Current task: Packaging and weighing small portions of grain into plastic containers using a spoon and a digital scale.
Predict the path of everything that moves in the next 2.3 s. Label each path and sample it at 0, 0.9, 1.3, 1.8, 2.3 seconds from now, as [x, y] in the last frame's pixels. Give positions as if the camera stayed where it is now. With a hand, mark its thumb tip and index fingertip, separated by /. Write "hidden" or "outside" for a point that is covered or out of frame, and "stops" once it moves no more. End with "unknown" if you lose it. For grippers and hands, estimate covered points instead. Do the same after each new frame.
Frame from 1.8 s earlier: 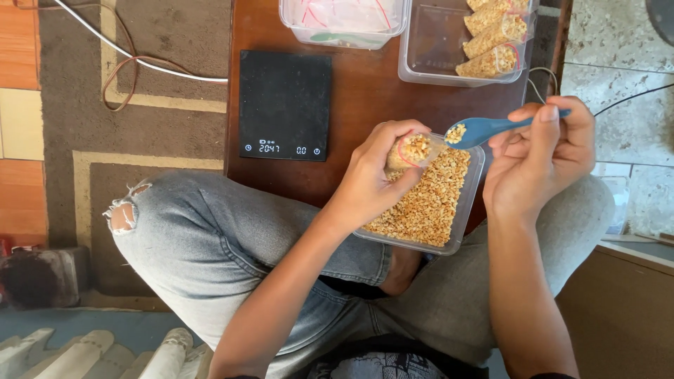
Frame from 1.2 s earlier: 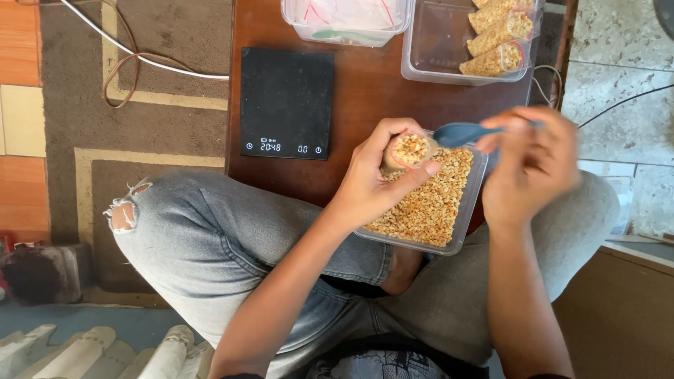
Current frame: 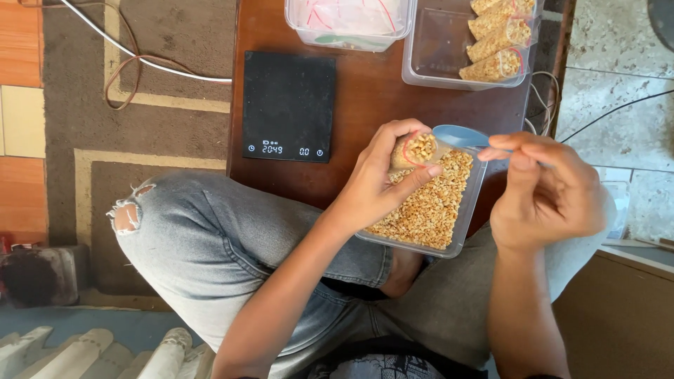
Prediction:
blue plastic spoon: [479, 143] [414, 180] [455, 159] [500, 144] [453, 164]
small zip bag of grain: [414, 149] [396, 142] [403, 144] [419, 152] [406, 148]
left hand: [434, 169]/[425, 131] [415, 160]/[408, 119] [424, 157]/[415, 116] [438, 165]/[432, 135] [426, 162]/[417, 125]
right hand: [525, 152]/[530, 147] [420, 163]/[413, 153] [474, 134]/[473, 129] [555, 138]/[551, 133] [465, 145]/[459, 136]

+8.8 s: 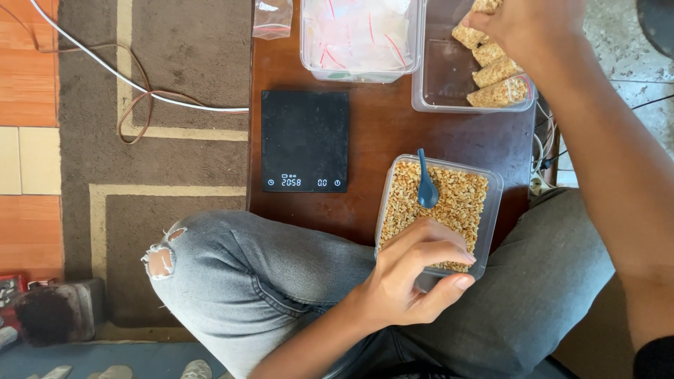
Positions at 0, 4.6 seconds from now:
small zip bag of grain: [472, 27] [511, 17]
left hand: [466, 273]/[466, 257] [450, 238]/[459, 233]

